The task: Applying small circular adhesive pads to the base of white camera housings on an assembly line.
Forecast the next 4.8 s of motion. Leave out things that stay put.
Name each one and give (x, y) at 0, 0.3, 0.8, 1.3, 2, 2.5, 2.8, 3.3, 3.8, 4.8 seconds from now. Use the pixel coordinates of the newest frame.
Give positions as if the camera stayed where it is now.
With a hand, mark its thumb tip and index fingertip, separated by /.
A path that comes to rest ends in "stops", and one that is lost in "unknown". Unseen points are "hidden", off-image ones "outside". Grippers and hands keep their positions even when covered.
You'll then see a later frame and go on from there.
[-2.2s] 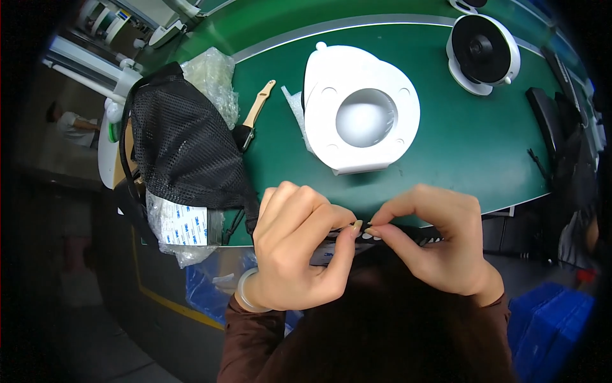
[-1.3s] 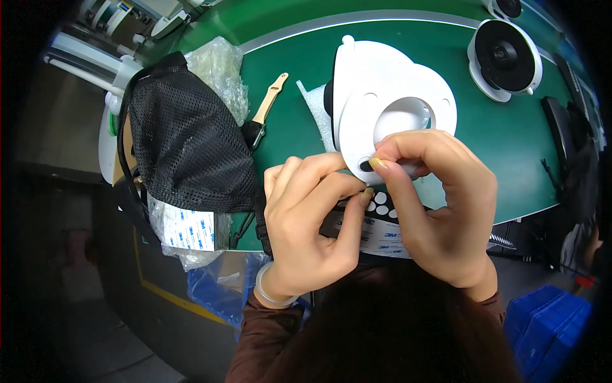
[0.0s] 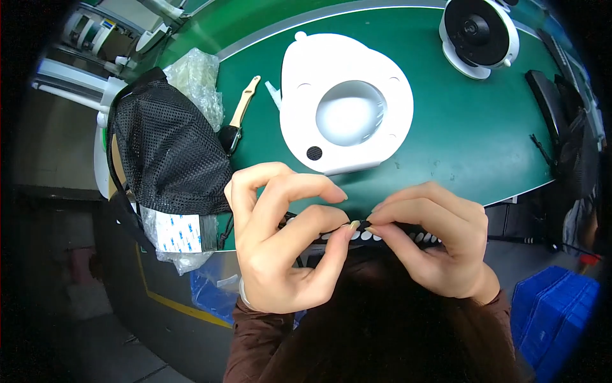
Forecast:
black adhesive pad strip with 3M backing: (365, 236) (365, 236) (360, 236) (357, 226) (356, 218) (357, 242) (370, 239) (365, 251) (356, 235) (355, 239)
round black adhesive pad: hidden hidden hidden (363, 242) (392, 143) (392, 137) stops
left hand: (332, 236)/(334, 225) (338, 238)/(335, 227) (339, 233)/(331, 223) (314, 205)/(309, 204) (329, 196)/(323, 191) (322, 241)/(322, 229) (334, 239)/(344, 218) (348, 241)/(354, 237) (330, 224)/(333, 222) (319, 228)/(324, 222)
right hand: (380, 225)/(385, 216) (380, 228)/(387, 219) (379, 224)/(385, 215) (393, 218)/(393, 214) (402, 141)/(406, 135) (390, 241)/(387, 221) (390, 232)/(391, 226) (390, 247)/(392, 235) (409, 218)/(416, 211) (450, 84)/(454, 54)

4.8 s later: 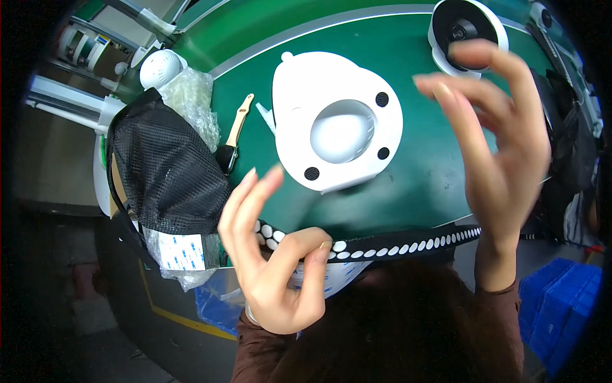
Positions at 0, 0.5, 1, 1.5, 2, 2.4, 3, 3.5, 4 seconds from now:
white camera housing: (337, 121) (337, 121) (337, 121) (337, 121) (337, 121) (337, 121) (337, 121) (324, 117) (227, 24)
black adhesive pad strip with 3M backing: (352, 254) (354, 261) (351, 268) (350, 267) (341, 245) (351, 235) (352, 240) (342, 242) (327, 250)
round black adhesive pad: (312, 173) (312, 173) (312, 173) (312, 173) (312, 173) (312, 173) (312, 173) (335, 177) hidden
left hand: (317, 244)/(321, 239) (334, 259)/(341, 252) (328, 261)/(333, 254) (321, 259)/(326, 253) (317, 229)/(316, 223) (318, 217)/(318, 212) (323, 220)/(321, 218) (308, 219)/(305, 219) (297, 232)/(296, 233)
right hand: (438, 100)/(442, 68) (370, 265)/(369, 248) (370, 261)/(374, 251) (370, 258)/(372, 247) (368, 259)/(375, 250) (344, 108)/(348, 99) (346, 112)/(351, 102) (324, 121)/(294, 78) (194, 16)/(211, 12)

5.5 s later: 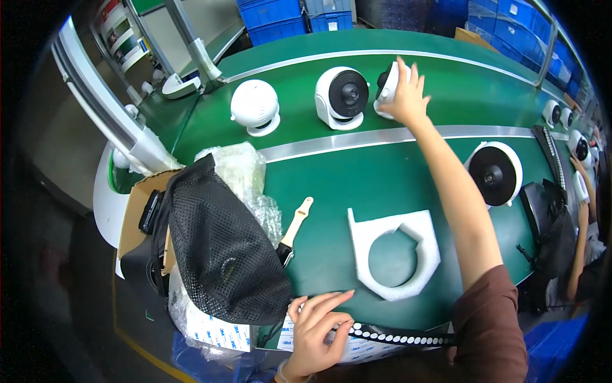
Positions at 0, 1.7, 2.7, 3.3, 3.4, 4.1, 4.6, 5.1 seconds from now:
white camera housing: (390, 91) (410, 258) stops
black adhesive pad strip with 3M backing: (373, 339) (405, 348) (401, 344) (402, 341) (401, 336) (415, 336) (395, 356) (408, 357)
left hand: (349, 322)/(349, 323) (394, 341)/(395, 343) (387, 326)/(386, 325) (386, 327)/(390, 323) (388, 322)/(391, 318) (404, 322)/(409, 315) (382, 350)/(385, 346) (395, 349)/(400, 348)
right hand: (385, 103)/(398, 55) (414, 342)/(418, 337) (419, 341)/(429, 335) (421, 337)/(427, 333) (438, 327)/(440, 328) (421, 293)/(424, 294) (424, 343)/(423, 329) (420, 347)/(424, 340)

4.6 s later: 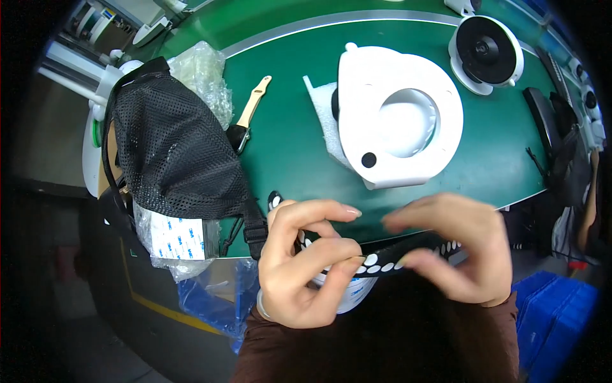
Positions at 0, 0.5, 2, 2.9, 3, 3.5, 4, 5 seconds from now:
black adhesive pad strip with 3M backing: (371, 266) (389, 268) (386, 256) (392, 257) (393, 255) (396, 252) (392, 250) (400, 227)
round black adhesive pad: hidden hidden hidden hidden hidden (395, 237) (389, 233) (440, 101)
left hand: (352, 257)/(354, 248) (370, 255)/(376, 253) (355, 232)/(359, 227) (371, 247)/(379, 244) (371, 244)/(378, 240) (369, 244)/(375, 237) (365, 240)/(371, 232) (373, 216)/(373, 209)
right hand: (411, 247)/(407, 222) (408, 255)/(411, 240) (466, 158)/(474, 160) (414, 252)/(419, 237) (413, 249)/(420, 237) (415, 238)/(423, 229) (410, 234)/(417, 225) (453, 96)/(450, 97)

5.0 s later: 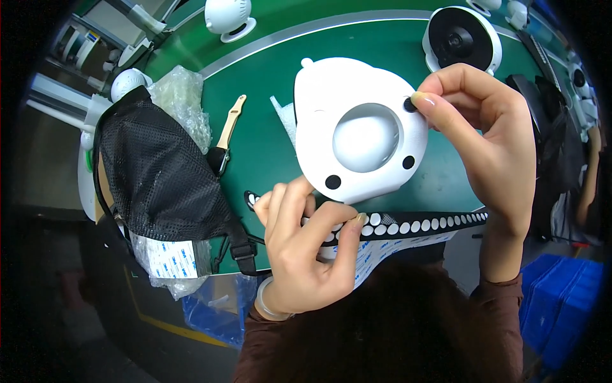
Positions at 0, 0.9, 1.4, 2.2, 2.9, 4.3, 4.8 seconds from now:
white camera housing: (360, 129) (360, 129) (360, 129) (360, 129) (360, 129) (360, 121) (194, 36)
black adhesive pad strip with 3M backing: (378, 235) (376, 263) (388, 257) (380, 255) (391, 235) (385, 234) (362, 249)
round black adhesive pad: (333, 182) (333, 182) (333, 182) (333, 182) (333, 182) (353, 176) hidden
round black adhesive pad: hidden hidden hidden (385, 238) (346, 114) (339, 111) hidden
left hand: (351, 225)/(348, 220) (349, 261)/(361, 245) (367, 249)/(372, 251) (359, 238)/(365, 241) (365, 218)/(365, 215) (360, 218)/(356, 214) (331, 238)/(332, 235)
right hand: (419, 99)/(418, 100) (396, 259)/(395, 241) (409, 250)/(410, 242) (402, 245)/(407, 229) (364, 101)/(371, 95) (337, 103)/(337, 75) (194, 37)/(188, 26)

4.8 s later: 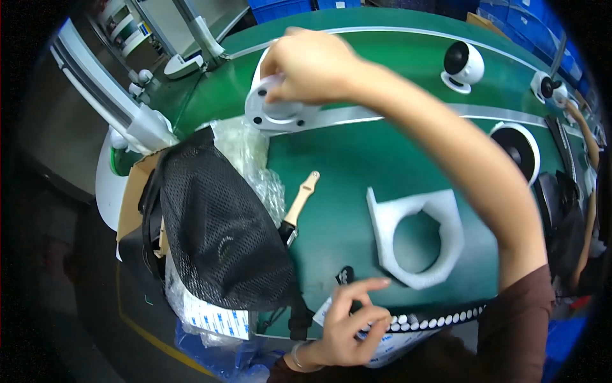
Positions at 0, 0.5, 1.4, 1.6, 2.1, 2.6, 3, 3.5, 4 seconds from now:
white camera housing: (280, 94) (283, 74) (404, 94) stops
white camera housing: (291, 122) (291, 122) (450, 184) (445, 236) (449, 239) (442, 236) stops
black adhesive pad strip with 3M backing: (406, 327) (403, 325) (409, 321) (422, 315) (421, 313) (422, 338) (433, 329) stops
left hand: (382, 318)/(384, 315) (392, 322)/(386, 321) (386, 308)/(384, 308) (404, 299)/(401, 299) (403, 294)/(397, 294) (408, 330)/(412, 326) (419, 320)/(426, 316) (418, 317)/(425, 315) (416, 312)/(421, 313)
right hand: (279, 93)/(272, 77) (310, 102)/(308, 104) (442, 128)/(426, 138) (443, 205)/(438, 174) (450, 251)/(429, 165) (444, 337)/(446, 323) (447, 319)/(444, 313) (442, 320)/(450, 313) (442, 316)/(448, 311)

